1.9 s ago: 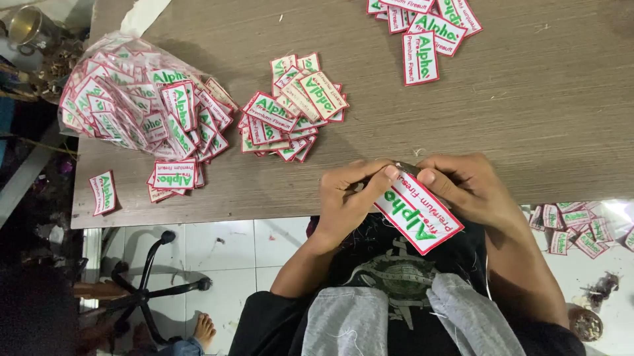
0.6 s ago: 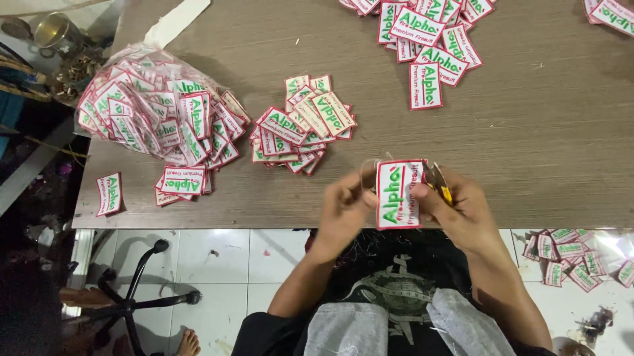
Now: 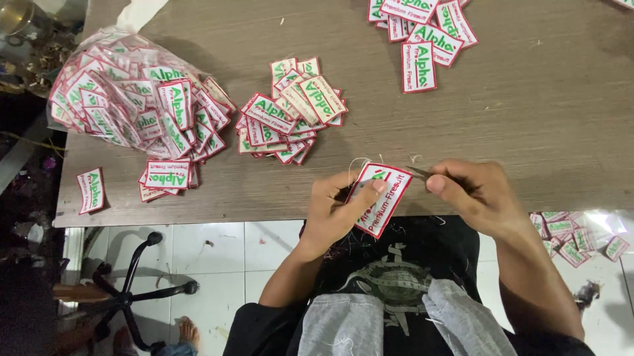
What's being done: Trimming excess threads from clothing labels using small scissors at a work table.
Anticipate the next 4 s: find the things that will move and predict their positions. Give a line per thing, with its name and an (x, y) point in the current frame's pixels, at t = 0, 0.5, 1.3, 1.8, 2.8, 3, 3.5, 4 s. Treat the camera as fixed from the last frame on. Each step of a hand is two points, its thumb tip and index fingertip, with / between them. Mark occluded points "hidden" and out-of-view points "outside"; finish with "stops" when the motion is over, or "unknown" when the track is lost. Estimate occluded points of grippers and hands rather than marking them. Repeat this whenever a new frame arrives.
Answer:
red-bordered Alpha label: (377, 200) (383, 203) (388, 204) (397, 216) (401, 213) (402, 215) (401, 209) (401, 186)
yellow-handled thread snips: (424, 175) (432, 182) (430, 191) (451, 182) (436, 184) (445, 190) (461, 185) (474, 153)
left hand: (382, 183)/(369, 203) (387, 187)/(386, 197) (393, 186)/(401, 189) (404, 199)/(408, 204) (408, 196)/(414, 193) (408, 197)/(415, 199) (402, 188)/(408, 197) (390, 181)/(388, 165)
right hand: (431, 179)/(439, 196) (433, 181)/(440, 195) (418, 193)/(441, 199) (416, 217)/(422, 166) (434, 192)/(442, 208) (426, 190)/(454, 212) (448, 187)/(457, 193) (457, 155)/(487, 135)

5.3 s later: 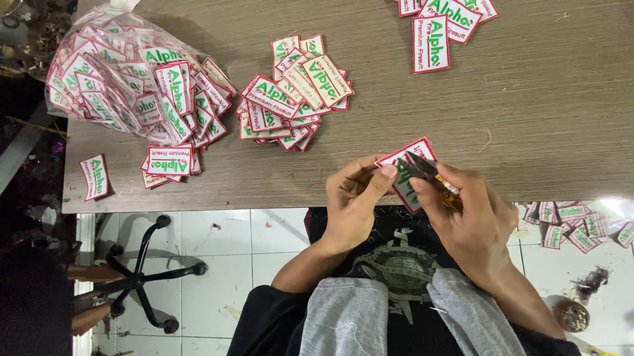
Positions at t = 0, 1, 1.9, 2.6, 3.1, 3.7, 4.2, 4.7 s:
red-bordered Alpha label: (410, 175) (411, 183) (415, 187) (409, 192) (444, 161) (453, 144) (427, 180) (436, 158)
yellow-handled thread snips: (436, 179) (444, 183) (443, 193) (454, 193) (497, 174) (492, 172) (478, 174) (498, 161)
left hand: (389, 171)/(392, 159) (392, 175)/(394, 164) (398, 186)/(388, 145) (409, 185)/(406, 148) (352, 136)/(356, 136) (335, 121)/(346, 102) (435, 202)/(436, 198) (346, 151)/(335, 116)
right hand: (417, 182)/(442, 170) (427, 186)/(454, 178) (424, 200)/(453, 186) (428, 190)/(430, 201) (462, 167)/(462, 169) (457, 159)/(457, 174) (448, 164)/(449, 181) (466, 150)/(462, 165)

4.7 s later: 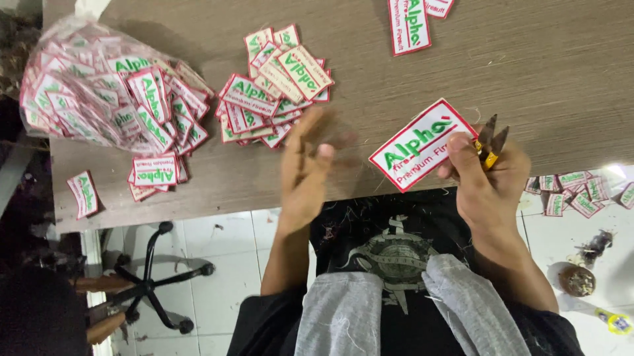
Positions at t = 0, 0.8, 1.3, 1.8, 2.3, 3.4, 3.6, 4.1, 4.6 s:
red-bordered Alpha label: (424, 145) (398, 144) (409, 162) (410, 172) (389, 161) (361, 160) (363, 162) (371, 166) (379, 172)
yellow-handled thread snips: (489, 144) (455, 144) (480, 141) (472, 143) (475, 135) (423, 170) (421, 169) hidden hidden
left hand: (329, 148)/(314, 111) (376, 140)/(395, 153) (394, 168)/(403, 172) (396, 174)/(400, 179) (379, 175)/(377, 153) (392, 173)/(388, 173) (394, 175)/(390, 175) (402, 177)/(399, 175) (411, 179)/(409, 178)
right hand: (455, 135)/(451, 151) (468, 156)/(434, 142) (427, 168)/(442, 105) (424, 154)/(431, 132) (436, 135)/(439, 141) (429, 168)/(424, 191) (427, 167)/(425, 193) (423, 167)/(420, 189) (423, 166)/(419, 187)

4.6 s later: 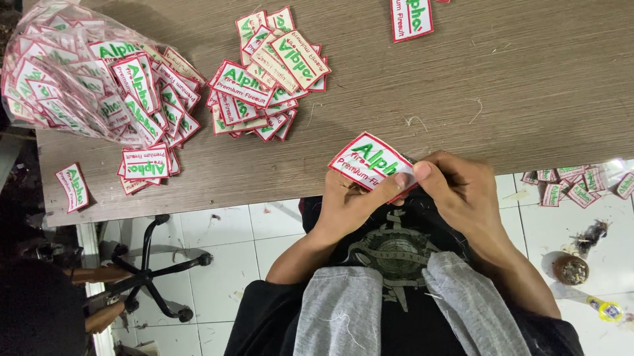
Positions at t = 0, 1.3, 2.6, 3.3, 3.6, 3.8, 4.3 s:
red-bordered Alpha label: (374, 168) (386, 168) (387, 164) (404, 190) (414, 199) (407, 192) (411, 193)
yellow-handled thread snips: hidden hidden hidden (451, 163) (458, 145) (450, 147) hidden
left hand: (407, 176)/(405, 174) (407, 180)/(400, 182) (402, 181)/(391, 191) (417, 193)/(408, 187) (415, 178)/(411, 175) (400, 165)/(399, 163) (401, 167)/(398, 166)
right hand: (420, 162)/(415, 183) (425, 160)/(415, 178) (430, 152)/(424, 185) (410, 162)/(415, 171) (430, 140)/(429, 151) (457, 150)/(432, 177) (442, 165)/(422, 197)

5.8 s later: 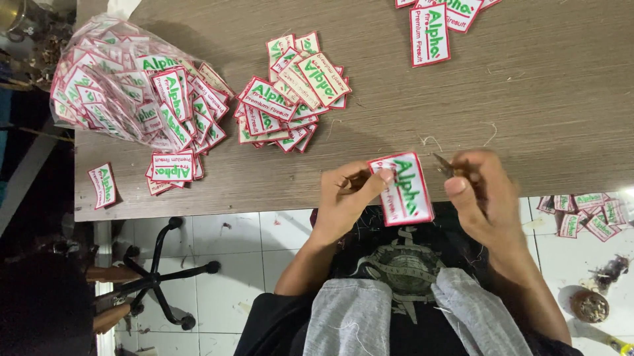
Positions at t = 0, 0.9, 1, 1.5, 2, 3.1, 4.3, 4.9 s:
red-bordered Alpha label: (402, 189) (390, 206) (393, 206) (404, 189) (384, 169) (387, 181) (397, 184) (393, 181)
yellow-handled thread snips: (448, 167) (442, 168) (455, 169) (471, 178) (452, 169) (433, 178) (484, 178) (471, 164)
left hand: (388, 173)/(387, 187) (390, 176)/(390, 190) (392, 180)/(391, 192) (352, 152)/(354, 112) (383, 171)/(393, 157) (393, 183)/(390, 148) (401, 188)/(401, 172) (398, 183)/(405, 172)
right hand: (453, 182)/(452, 169) (433, 179)/(446, 155) (435, 200)/(445, 153) (432, 163)/(433, 169) (455, 176)/(445, 158) (423, 183)/(448, 178) (429, 177)/(446, 155) (458, 174)/(477, 159)

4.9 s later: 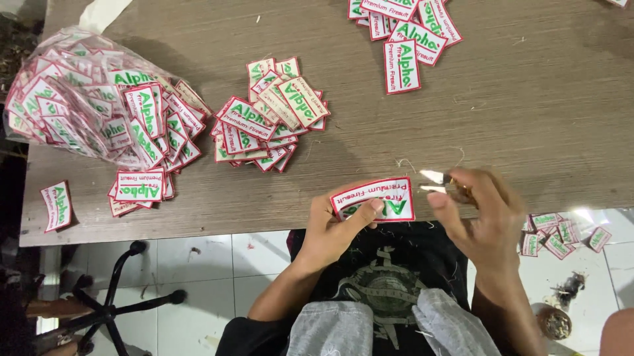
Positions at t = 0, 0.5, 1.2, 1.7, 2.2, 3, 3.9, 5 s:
yellow-handled thread snips: (446, 184) (439, 187) (438, 200) (475, 193) (455, 188) (433, 197) (425, 187) (432, 203)
left hand: (378, 202)/(385, 192) (381, 204)/(387, 188) (380, 202)/(386, 189) (388, 207)/(394, 188) (373, 199)/(377, 189) (376, 201)/(376, 192) (365, 200)/(367, 181) (371, 203)/(379, 194)
right hand: (435, 193)/(451, 180) (426, 190)/(448, 184) (425, 203)/(445, 196) (431, 209)/(448, 181) (449, 193)/(451, 187) (421, 203)/(438, 202) (419, 190)/(431, 171) (423, 209)/(433, 187)

